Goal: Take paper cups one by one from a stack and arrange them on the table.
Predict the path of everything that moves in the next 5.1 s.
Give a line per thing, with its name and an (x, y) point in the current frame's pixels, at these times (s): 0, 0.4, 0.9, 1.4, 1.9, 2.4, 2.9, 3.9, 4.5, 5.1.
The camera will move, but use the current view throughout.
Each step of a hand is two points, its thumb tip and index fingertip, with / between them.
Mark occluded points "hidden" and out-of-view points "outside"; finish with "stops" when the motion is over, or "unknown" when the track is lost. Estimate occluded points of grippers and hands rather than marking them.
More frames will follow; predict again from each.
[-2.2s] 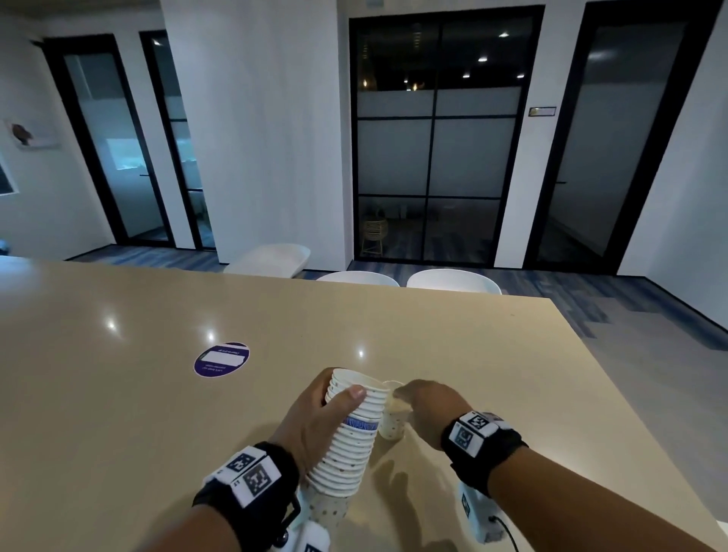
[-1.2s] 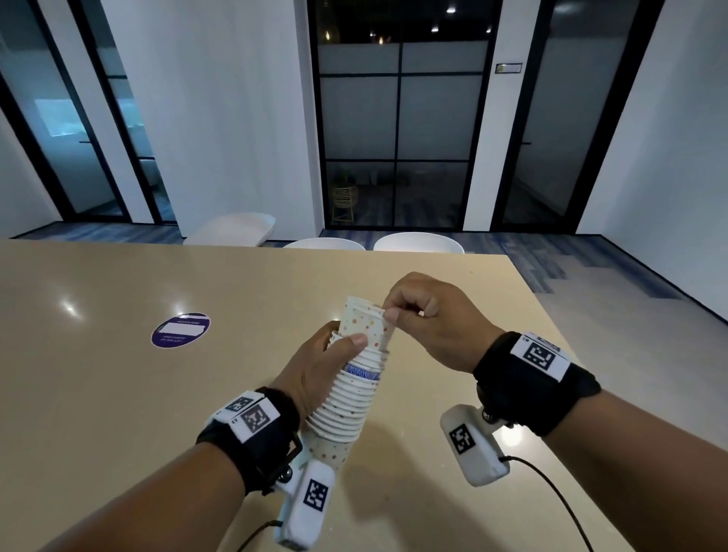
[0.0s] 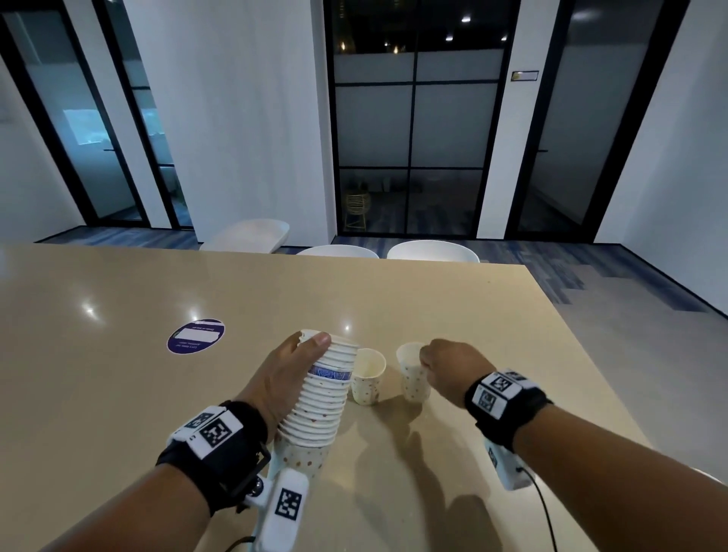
stack of paper cups: (315, 404) (336, 408) (394, 427) (394, 436) (404, 455) (458, 476) (490, 484) (482, 455) (474, 484) (469, 465)
white dotted paper cup: hidden hidden (416, 365) (473, 379) (475, 385) (475, 379) stops
white dotted paper cup: hidden hidden hidden hidden hidden (475, 421) (524, 409) (532, 381) stops
white dotted paper cup: hidden hidden hidden hidden hidden hidden hidden (498, 416) (530, 429) (590, 438)
left hand: (326, 338)/(339, 357) (351, 348)/(356, 354) (429, 375)/(421, 364) (421, 381)/(409, 376) (441, 399)/(419, 395) (515, 446)/(481, 418) (543, 459)/(516, 418) (539, 446)/(506, 403) (542, 483)/(512, 427) (531, 463)/(492, 408)
right hand: (427, 362)/(424, 356) (417, 355)/(411, 344) (434, 356)/(437, 366) (497, 360)/(503, 368) (490, 363)/(508, 379) (490, 432)/(493, 436) (551, 397)/(557, 404) (515, 427)/(524, 431) (568, 420)/(571, 420) (595, 371)/(618, 367)

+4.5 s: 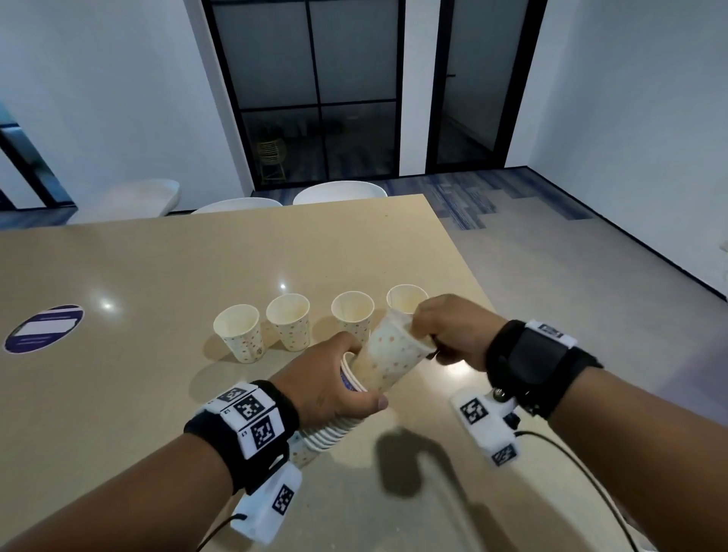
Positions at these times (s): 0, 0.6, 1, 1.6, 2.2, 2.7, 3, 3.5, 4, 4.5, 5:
stack of paper cups: (328, 419) (318, 402) (289, 422) (236, 437) (238, 429) (204, 446) (163, 463) (155, 469) (156, 462) (127, 470) (64, 491)
white dotted paper cup: (389, 353) (450, 346) stops
white dotted paper cup: hidden hidden (327, 370) (383, 340) (351, 372) stops
blue and orange paper cup: hidden hidden hidden hidden (263, 380) (250, 397) (260, 373) (309, 369) (273, 380) stops
white dotted paper cup: hidden hidden hidden hidden hidden hidden hidden hidden hidden (196, 400) (239, 394)
left hand: (388, 402)/(369, 355) (373, 386)/(348, 341) (349, 414)/(332, 353) (294, 421)/(276, 369) (296, 411)/(280, 351) (254, 435)/(252, 387) (223, 449)/(221, 400) (201, 463)/(202, 397) (197, 461)/(200, 398) (161, 457)/(181, 397) (101, 480)/(116, 417)
right hand: (420, 336)/(420, 336) (444, 284)/(466, 277) (342, 385)/(347, 390) (399, 322)/(411, 330) (276, 382)/(294, 402) (259, 411)/(245, 422) (294, 354)/(294, 362) (337, 342)/(343, 338) (240, 380)/(248, 399) (207, 412)/(211, 422) (259, 375)/(256, 389)

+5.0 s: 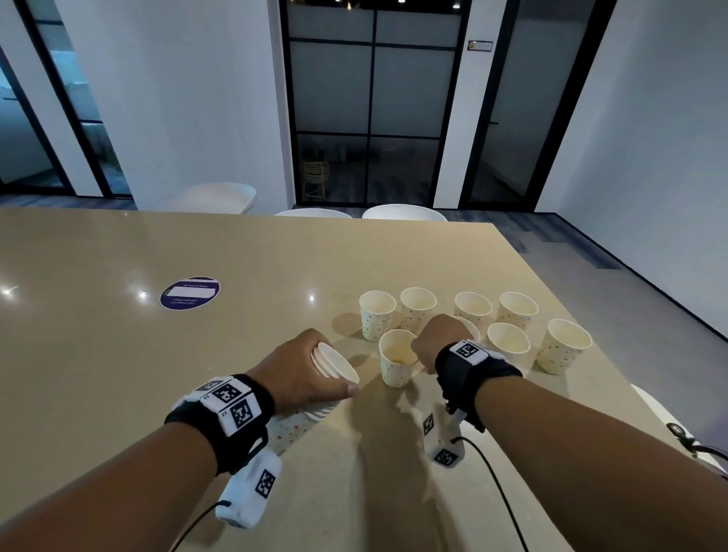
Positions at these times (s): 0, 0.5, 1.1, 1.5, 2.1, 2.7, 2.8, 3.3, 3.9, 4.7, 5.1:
stack of paper cups: (313, 398) (314, 392) (286, 404) (268, 411) (292, 418) (281, 419) (290, 420) (347, 452) (373, 454) (468, 442) (493, 452)
white dotted paper cup: hidden (341, 360) (345, 333) (332, 339) (336, 335) stops
white dotted paper cup: hidden hidden hidden hidden (320, 389) (352, 390) (350, 387) stops
white dotted paper cup: hidden hidden hidden hidden hidden hidden hidden (369, 428) (433, 397) (419, 396) (419, 396)
white dotted paper cup: hidden hidden hidden hidden hidden hidden hidden hidden hidden (510, 428) (527, 428)
left hand: (355, 389)/(333, 354) (358, 390)/(338, 349) (328, 393)/(310, 360) (307, 402)/(287, 364) (335, 418)/(319, 373) (324, 421)/(306, 371) (334, 424)/(317, 372) (394, 475)/(371, 401) (419, 460)/(388, 399) (526, 468)/(477, 396) (536, 469)/(495, 419)
right hand: (422, 343)/(426, 351) (345, 365)/(352, 375) (363, 315)/(372, 327) (350, 331)/(353, 335) (326, 393)/(335, 404) (376, 374)/(381, 382) (370, 378)/(377, 384) (375, 430)/(386, 446) (459, 380)/(469, 391) (492, 441)/(502, 448) (516, 416)/(531, 425)

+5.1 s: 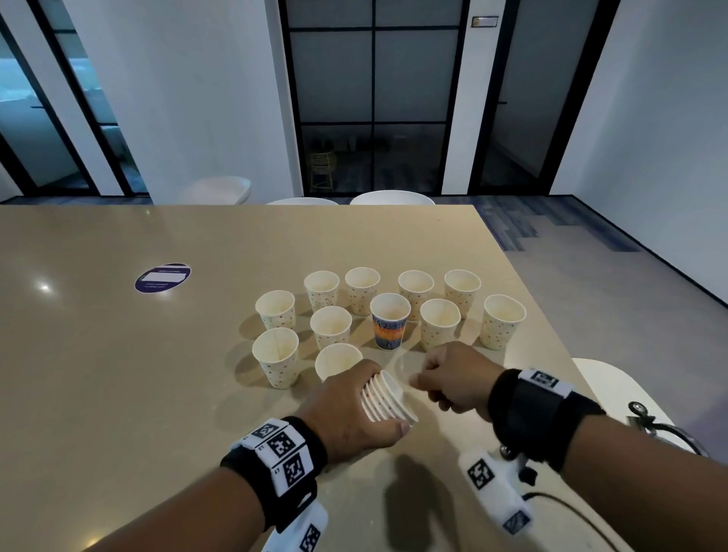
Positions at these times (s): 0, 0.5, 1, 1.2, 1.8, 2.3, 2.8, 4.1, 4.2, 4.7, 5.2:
stack of paper cups: (375, 412) (380, 415) (379, 421) (380, 420) (420, 402) (406, 410) (437, 407) (420, 433) (403, 439) (237, 461) (177, 462)
white dotted paper cup: (391, 386) (410, 390) (394, 364) stops
white dotted paper cup: hidden hidden hidden hidden (436, 383) (450, 363) (443, 363) stops
white dotted paper cup: hidden hidden hidden hidden hidden hidden (445, 393) (490, 351) stops
white dotted paper cup: hidden hidden hidden hidden hidden hidden hidden hidden (411, 421) (281, 417) (249, 402)
left hand: (408, 426)/(387, 383) (418, 428)/(398, 386) (416, 432)/(391, 386) (417, 432)/(390, 387) (463, 409)/(432, 366) (444, 420)/(414, 375) (482, 428)/(449, 376) (463, 454)/(434, 396) (440, 459)/(419, 402) (269, 480)/(261, 421) (203, 486)/(205, 414)
right hand: (411, 381)/(422, 389) (434, 389)/(438, 388) (412, 344)/(415, 352) (411, 336)/(424, 345) (447, 391)/(461, 395) (472, 347)/(480, 356) (458, 402)/(471, 412) (450, 387)/(473, 403) (415, 426)/(425, 437) (310, 399)/(318, 405) (255, 380)/(272, 401)

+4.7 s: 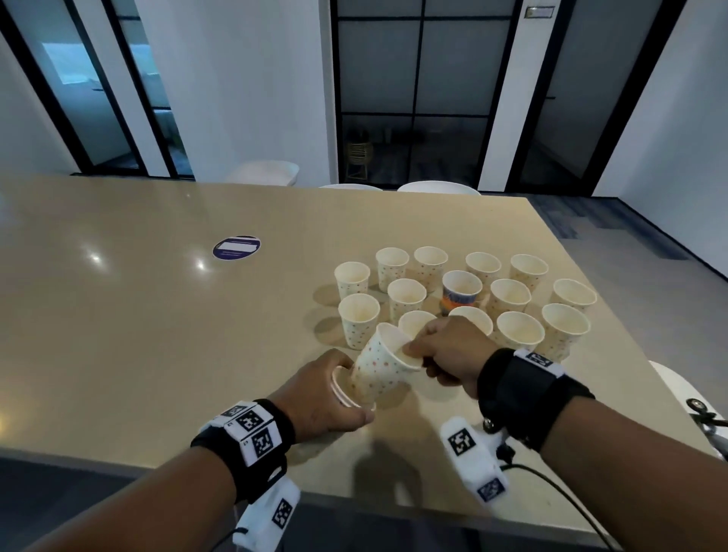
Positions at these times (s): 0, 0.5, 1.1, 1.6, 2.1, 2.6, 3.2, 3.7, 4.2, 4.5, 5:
stack of paper cups: (345, 396) (297, 390) (348, 407) (374, 406) (355, 413) (375, 429) (462, 414) (492, 408) (496, 389) (493, 397) (495, 400)
white dotted paper cup: (381, 363) (344, 352) stops
white dotted paper cup: hidden hidden (359, 395) (385, 393) (413, 375) (406, 371) stops
left hand: (375, 413)/(361, 366) (324, 411)/(315, 355) (370, 437)/(364, 377) (396, 435)/(390, 374) (378, 438)/(370, 382) (399, 463)/(395, 393) (488, 442)/(475, 374) (516, 454)/(497, 385) (513, 427)/(503, 375) (514, 436)/(502, 381) (514, 440)/(503, 396)
right hand: (407, 350)/(417, 355) (350, 333)/(364, 353) (361, 396)/(372, 407) (395, 391)/(407, 399) (434, 356)/(441, 368) (409, 374)/(440, 396) (478, 408)/(495, 408) (501, 393)/(524, 397) (507, 374)/(536, 375) (508, 386)/(526, 389) (512, 393)/(534, 396)

